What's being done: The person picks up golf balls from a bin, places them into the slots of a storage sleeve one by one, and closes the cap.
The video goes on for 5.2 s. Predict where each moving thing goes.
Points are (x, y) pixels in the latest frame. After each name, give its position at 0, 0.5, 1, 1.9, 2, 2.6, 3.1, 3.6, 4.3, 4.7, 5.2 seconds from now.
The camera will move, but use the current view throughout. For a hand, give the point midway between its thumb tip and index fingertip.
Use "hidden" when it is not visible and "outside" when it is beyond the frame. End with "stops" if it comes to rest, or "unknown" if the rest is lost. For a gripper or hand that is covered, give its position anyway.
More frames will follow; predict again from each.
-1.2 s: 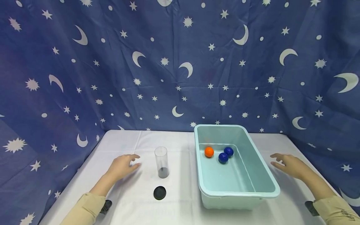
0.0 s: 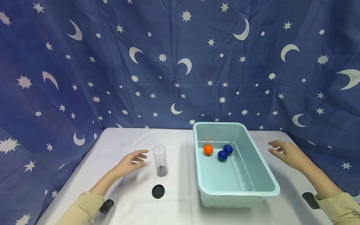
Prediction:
clear plastic tube sleeve: (160, 161) (160, 161) (161, 160) (162, 160) (162, 160) (163, 157) (163, 155) (165, 153) (168, 153) stops
left hand: (147, 157) (153, 159) (160, 157) (163, 156) (163, 155) (165, 152) (166, 150) (168, 149) (171, 148) stops
right hand: (267, 148) (259, 142) (246, 138) (226, 137) (225, 137) (214, 138) (210, 142) (208, 147) (207, 150) stops

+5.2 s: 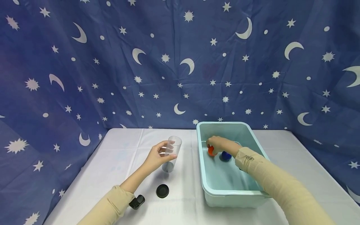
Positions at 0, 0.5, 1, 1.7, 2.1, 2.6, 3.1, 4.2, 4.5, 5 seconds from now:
clear plastic tube sleeve: (172, 154) (171, 153) (173, 151) (176, 149) (178, 149) (180, 148) (182, 148) (179, 152) (179, 152) (176, 153)
orange golf ball: (212, 151) (213, 143) (213, 133) (210, 128) (202, 130) (197, 133) (194, 136) (175, 162) (175, 162) (172, 163)
left hand: (175, 149) (175, 148) (176, 146) (180, 145) (182, 145) (183, 145) (185, 145) (183, 147) (183, 148) (180, 148)
right hand: (211, 151) (211, 144) (211, 135) (209, 128) (202, 130) (196, 134) (192, 136) (199, 134) (203, 134) (208, 135)

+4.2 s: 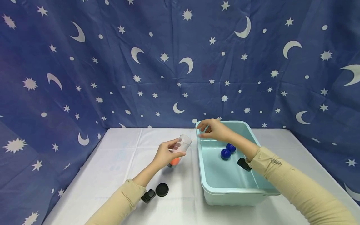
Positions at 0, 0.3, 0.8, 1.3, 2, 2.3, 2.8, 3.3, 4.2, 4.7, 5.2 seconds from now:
clear plastic tube sleeve: (178, 151) (178, 151) (176, 152) (173, 153) (171, 154) (171, 154) (172, 154) (173, 154) (175, 153) stops
orange golf ball: (174, 161) (174, 161) (172, 162) (169, 162) (167, 164) (167, 163) (168, 163) (168, 164) (171, 163) stops
blue golf ball: (226, 154) (226, 154) (226, 154) (226, 154) (226, 154) (226, 154) (226, 158) (227, 159) (219, 149) (212, 136) (212, 126)
left hand: (183, 146) (182, 147) (180, 147) (177, 147) (175, 149) (174, 149) (175, 149) (177, 149) (179, 148) stops
right hand: (198, 133) (203, 133) (207, 134) (214, 138) unknown

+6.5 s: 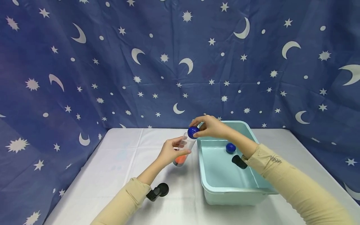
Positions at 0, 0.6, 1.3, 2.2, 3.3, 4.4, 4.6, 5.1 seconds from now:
clear plastic tube sleeve: (184, 149) (184, 150) (180, 152) (175, 153) stops
orange golf ball: (180, 159) (180, 161) (176, 162) (171, 163) stops
blue golf ball: (193, 133) (184, 150) (180, 152) (175, 152) stops
blue golf ball: (231, 148) (231, 148) (231, 148) (231, 148) (231, 151) (226, 141) (224, 134) (217, 126)
left hand: (188, 144) (188, 146) (184, 147) (179, 148) stops
right hand: (192, 132) (198, 129) (212, 134) (220, 140) (229, 153) (222, 143) (220, 136) (214, 126)

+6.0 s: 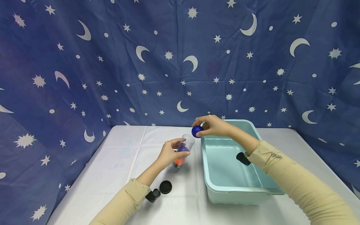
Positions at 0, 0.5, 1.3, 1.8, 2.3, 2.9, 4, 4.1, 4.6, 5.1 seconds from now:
clear plastic tube sleeve: (183, 151) (184, 151) (179, 152) (167, 152) (155, 154) (146, 159) stops
orange golf ball: (179, 161) (180, 161) (176, 160) (165, 161) (155, 163) (148, 167) stops
blue golf ball: (183, 151) (183, 151) (179, 151) (167, 152) (155, 153) (146, 159) stops
blue golf ball: (197, 131) (193, 134) (183, 143) (169, 144) (155, 146) (145, 151) stops
black round cap: (165, 187) (165, 187) (165, 187) (165, 187) (165, 187) (165, 187) (162, 188) (162, 189) (162, 189) (160, 193)
left hand: (187, 146) (188, 146) (183, 146) (170, 146) (156, 148) (147, 153) (146, 157) stops
right hand: (194, 132) (190, 135) (189, 141) (185, 150) (168, 177) (149, 194) (159, 187) (160, 188) (161, 189) (161, 197)

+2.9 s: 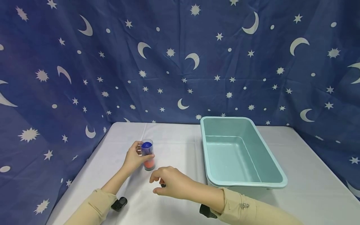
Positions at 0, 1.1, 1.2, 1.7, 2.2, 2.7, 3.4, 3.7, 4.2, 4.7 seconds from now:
black round cap: (164, 184) (163, 184) (163, 184) (163, 185) (162, 189) (160, 176) (152, 141) (147, 140) (145, 144) (144, 144)
right hand: (152, 189) (160, 182) (161, 183) (163, 185) (163, 192) (159, 177) (152, 144) (149, 142) (145, 144) (142, 146)

